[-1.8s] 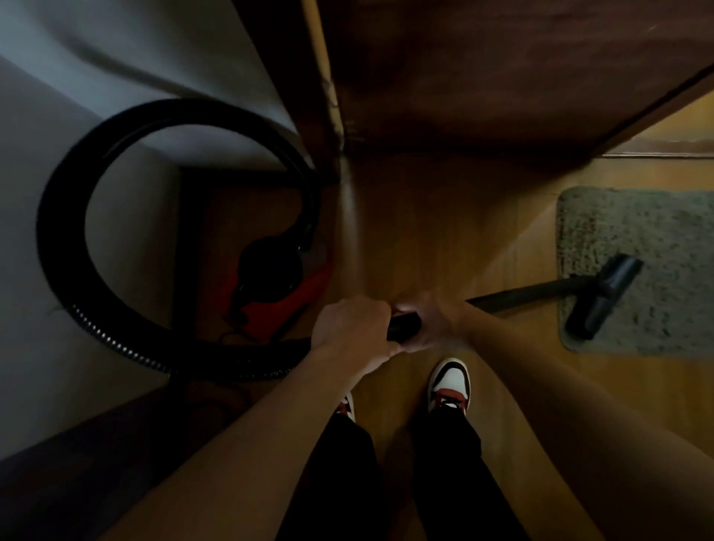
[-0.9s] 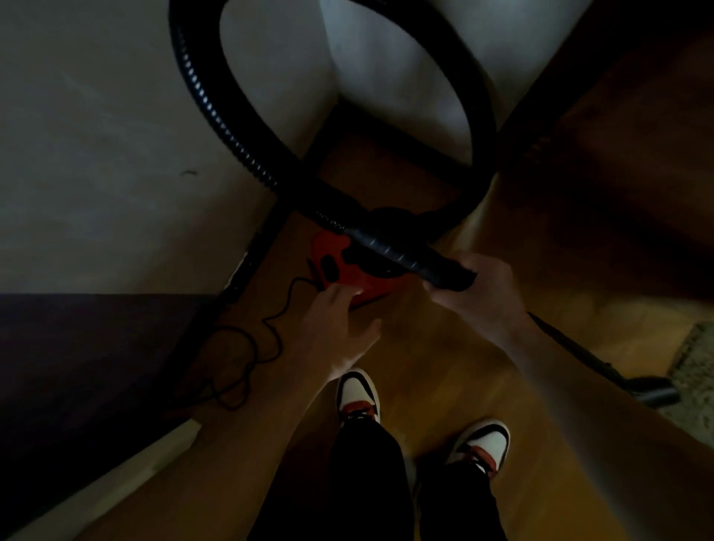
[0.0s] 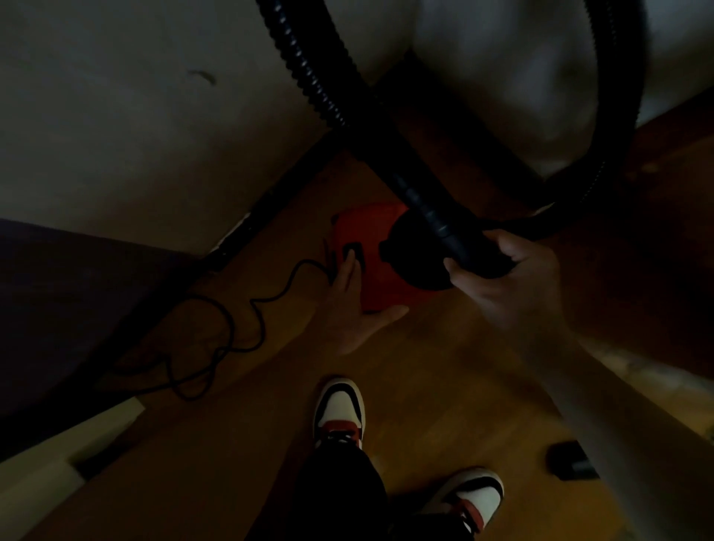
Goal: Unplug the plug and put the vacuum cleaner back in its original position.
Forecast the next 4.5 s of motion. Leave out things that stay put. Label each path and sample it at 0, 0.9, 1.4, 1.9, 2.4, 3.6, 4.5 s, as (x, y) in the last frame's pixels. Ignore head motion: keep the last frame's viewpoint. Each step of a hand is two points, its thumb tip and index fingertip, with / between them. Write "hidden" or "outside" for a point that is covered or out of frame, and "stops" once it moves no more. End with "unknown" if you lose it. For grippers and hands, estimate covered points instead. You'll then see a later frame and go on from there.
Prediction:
black vacuum wand with hose and floor nozzle: (491, 259) (422, 330) outside hidden hidden hidden hidden
black power cord with plug: (218, 351) (218, 351) (218, 351) (218, 351) (218, 351) outside (256, 93)
left hand: (411, 308)/(354, 255) (248, 467)/(159, 362) outside outside unknown
right hand: (444, 267)/(460, 252) (341, 326)/(359, 323) outside unknown

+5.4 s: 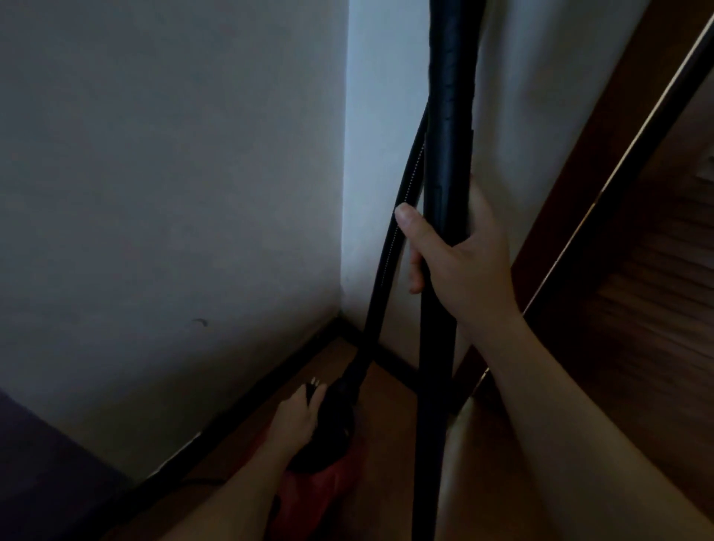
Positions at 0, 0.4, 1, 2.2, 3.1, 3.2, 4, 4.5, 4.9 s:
red and black canister vacuum cleaner: (316, 463) (321, 457) (95, 263) hidden hidden hidden hidden hidden hidden
black power cord with plug: (312, 390) (323, 391) (145, 110) hidden hidden hidden hidden hidden hidden
left hand: (324, 387)/(317, 403) (340, 403)/(332, 404) (278, 62)/(267, 98) unknown
right hand: (403, 208)/(421, 193) (409, 203)/(425, 216) unknown

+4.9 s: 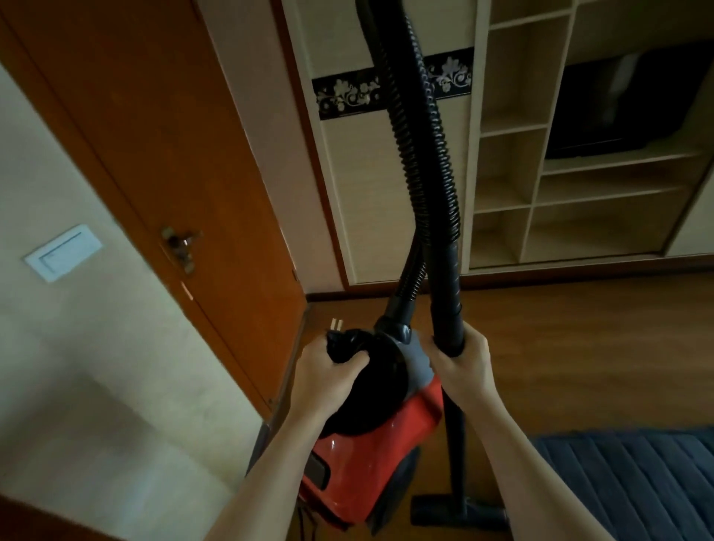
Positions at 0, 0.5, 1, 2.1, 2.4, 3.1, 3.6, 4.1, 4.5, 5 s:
red and black canister vacuum cleaner: (374, 429) (417, 309) (424, 226) (539, 170) (571, 154) (643, 136) outside outside outside outside
black vacuum wand with hose and floor nozzle: (448, 344) (473, 258) (479, 199) (594, 149) (626, 145) (707, 132) outside outside outside outside
black power cord with plug: (338, 344) (392, 253) (419, 192) (542, 146) (576, 132) (662, 118) outside outside outside outside
left hand: (368, 350)/(357, 348) (411, 259)/(406, 258) (433, 198)/(428, 195) (550, 153)/(544, 154) (584, 138)/(578, 140) (667, 125)/(667, 119) outside outside outside outside
right hand: (417, 341)/(434, 346) (452, 257)/(461, 255) (465, 195)/(472, 201) (586, 149)/(587, 142) (618, 143)/(619, 140) (702, 125)/(701, 136) outside outside outside outside

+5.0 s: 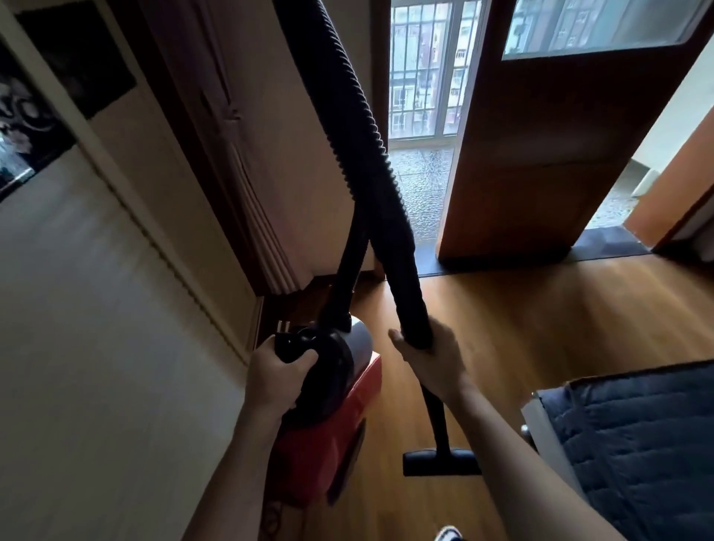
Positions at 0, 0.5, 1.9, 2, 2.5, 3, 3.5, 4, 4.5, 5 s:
red and black canister vacuum cleaner: (326, 411) (359, 293) (319, 262) (321, 273) (330, 309) (335, 322) (339, 325) (340, 328) (340, 325) (340, 321)
black vacuum wand with hose and floor nozzle: (417, 337) (440, 176) (337, 148) (335, 162) (329, 212) (332, 230) (332, 246) stops
black power cord with plug: (287, 345) (345, 221) (301, 216) (305, 229) (315, 277) (321, 292) (324, 297) stops
left hand: (314, 353)/(305, 352) (354, 242)/(348, 239) (312, 224)/(308, 222) (315, 237)/(310, 236) (322, 282)/(318, 282) (328, 296)/(324, 298) (332, 301)/(330, 303) (332, 299)/(328, 302) stops
right hand: (392, 337)/(403, 341) (409, 224)/(419, 220) (333, 181)/(339, 177) (329, 189)/(335, 188) (317, 212)/(323, 216) (317, 214)/(319, 212) (322, 259)/(326, 263) stops

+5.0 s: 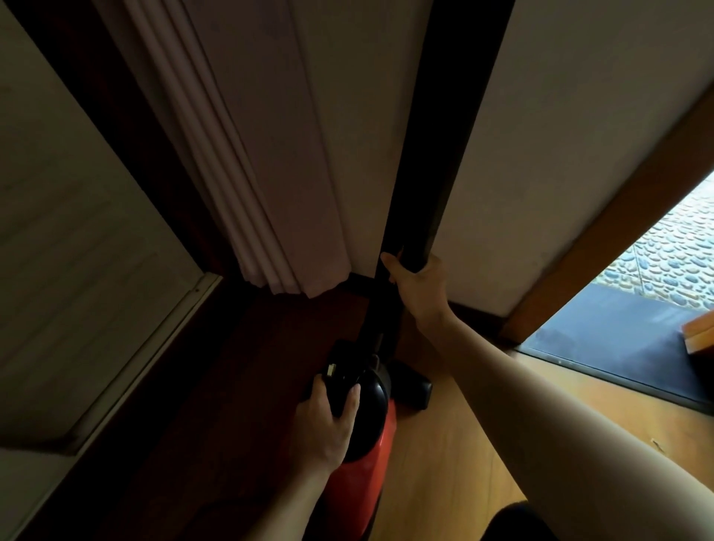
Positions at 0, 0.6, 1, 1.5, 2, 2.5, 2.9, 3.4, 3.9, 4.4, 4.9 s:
red and black canister vacuum cleaner: (359, 448) (347, 439) stops
black vacuum wand with hose and floor nozzle: (424, 218) (417, 237) (380, 338) stops
black power cord with plug: (334, 382) (319, 377) (225, 461) (188, 511) outside outside outside outside outside outside outside
left hand: (358, 386)/(343, 380) (326, 374)/(323, 378) (241, 452)/(245, 459) (200, 533)/(202, 493) (260, 526)/(270, 469) (275, 536)/(304, 481) (276, 526)/(300, 473) (278, 528)/(299, 473) (272, 523)/(301, 475) (266, 511)/(302, 473) (275, 524)/(298, 473)
right hand: (386, 258)/(395, 271) (377, 274)/(393, 271) (391, 335)/(428, 318) outside/(309, 536) outside outside (264, 527)/(249, 534) outside outside (258, 540)/outside (285, 530)/outside

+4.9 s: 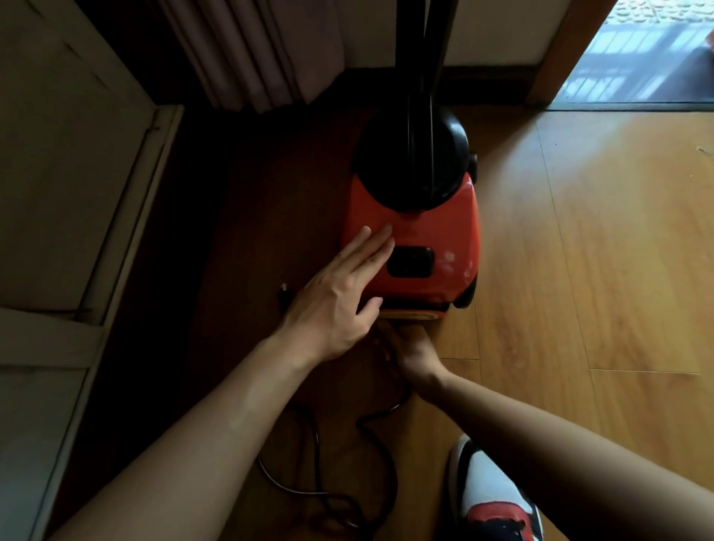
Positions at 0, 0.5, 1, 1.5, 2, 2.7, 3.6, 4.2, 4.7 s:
black power cord with plug: (368, 429) (422, 467) (402, 454) (367, 449) (378, 429) (481, 374) (458, 426) (553, 412) (505, 407)
left hand: (378, 295)/(387, 234) (393, 301)/(393, 235) (390, 296)/(414, 229) (380, 281)/(418, 226) (373, 275)/(411, 229) (386, 291)/(417, 228) (377, 288)/(416, 231) (379, 291)/(416, 230) (382, 294)/(416, 229)
right hand: (379, 321)/(375, 343) (466, 306)/(470, 325) (420, 307)/(397, 317) (362, 337)/(359, 347) (409, 321)/(408, 338) (463, 297)/(451, 329) (356, 332)/(372, 355) (463, 329)/(477, 360) (471, 309)/(463, 332)

